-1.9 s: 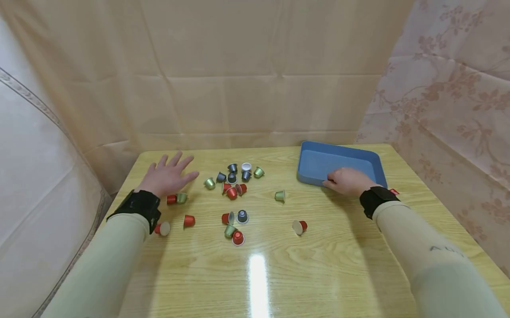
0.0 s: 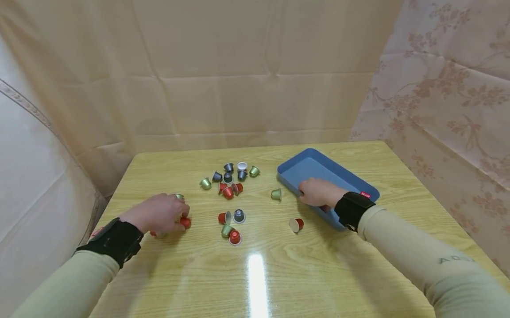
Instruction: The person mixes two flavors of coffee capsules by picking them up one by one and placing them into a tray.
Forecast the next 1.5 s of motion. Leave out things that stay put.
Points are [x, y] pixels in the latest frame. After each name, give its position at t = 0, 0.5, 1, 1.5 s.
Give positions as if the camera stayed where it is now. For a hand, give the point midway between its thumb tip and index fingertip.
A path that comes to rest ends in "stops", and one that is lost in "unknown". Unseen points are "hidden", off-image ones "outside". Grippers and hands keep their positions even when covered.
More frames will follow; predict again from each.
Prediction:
blue rectangular tray: [328, 184] [322, 190] [312, 195] [306, 198]
red coffee capsule: [186, 223] [185, 222] [190, 216] [209, 199]
left hand: [184, 224] [185, 224] [192, 222] [212, 203]
right hand: [302, 198] [291, 200] [282, 194] [278, 190]

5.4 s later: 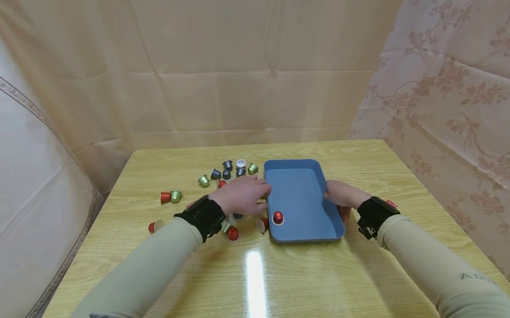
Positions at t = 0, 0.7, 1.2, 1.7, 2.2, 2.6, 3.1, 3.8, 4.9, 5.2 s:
red coffee capsule: [264, 224] [264, 224] [265, 220] [263, 221] [263, 220] [261, 220] [260, 221] [258, 218] [267, 203] [268, 200]
left hand: [267, 202] [263, 216] [261, 221] [261, 220] [263, 219] [261, 219] [260, 220] [257, 219] [268, 205] [269, 202]

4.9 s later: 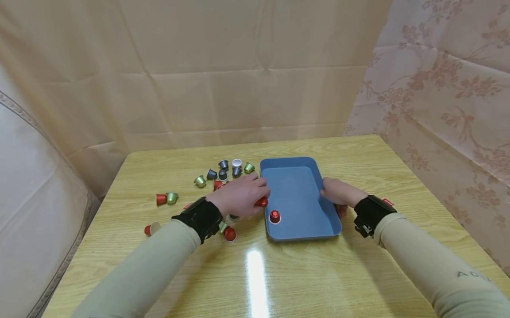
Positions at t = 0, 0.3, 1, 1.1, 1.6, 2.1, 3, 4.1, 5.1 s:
red coffee capsule: [262, 202] [263, 199] [267, 193] [269, 193] [273, 194] [273, 198] [275, 202] stops
left hand: [264, 204] [265, 201] [270, 195] [271, 194] [275, 196] [275, 199] [272, 195] [257, 187] [257, 193]

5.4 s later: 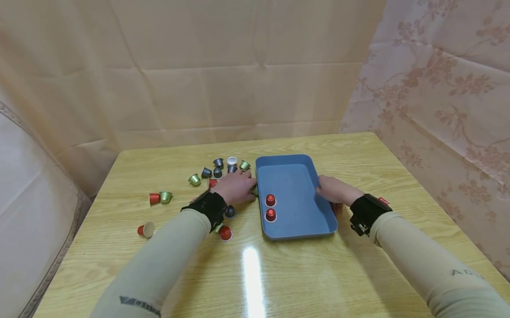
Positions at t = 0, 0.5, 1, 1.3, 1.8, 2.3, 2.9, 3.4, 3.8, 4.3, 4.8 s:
green coffee capsule: [255, 190] [255, 189] [255, 186] [253, 183] [250, 180] [257, 180] [272, 191] [279, 214] [277, 225] [275, 229] [272, 230]
left hand: [255, 192] [254, 192] [257, 186] [255, 185] [252, 182] [258, 183] [271, 195] [279, 216] [278, 226] [276, 228] unknown

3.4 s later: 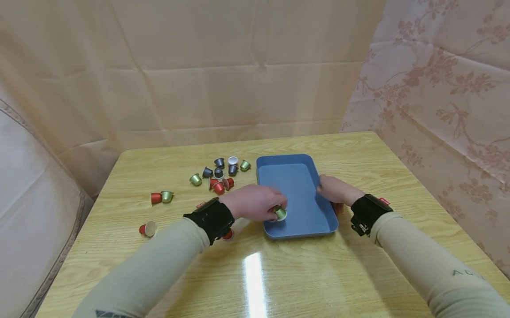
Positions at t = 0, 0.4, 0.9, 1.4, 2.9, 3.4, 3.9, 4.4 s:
green coffee capsule: [280, 213] [278, 224] [276, 228] stops
left hand: [280, 215] [279, 226] [276, 227] unknown

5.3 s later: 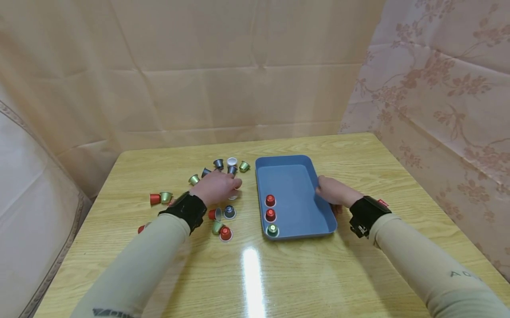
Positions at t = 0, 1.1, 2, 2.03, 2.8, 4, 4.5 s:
red coffee capsule: [233, 193] hidden [237, 195] [237, 195] [237, 191] [257, 184] [264, 187]
left hand: [239, 192] [244, 200] [241, 197] [241, 197] [241, 194] [261, 187] [267, 190]

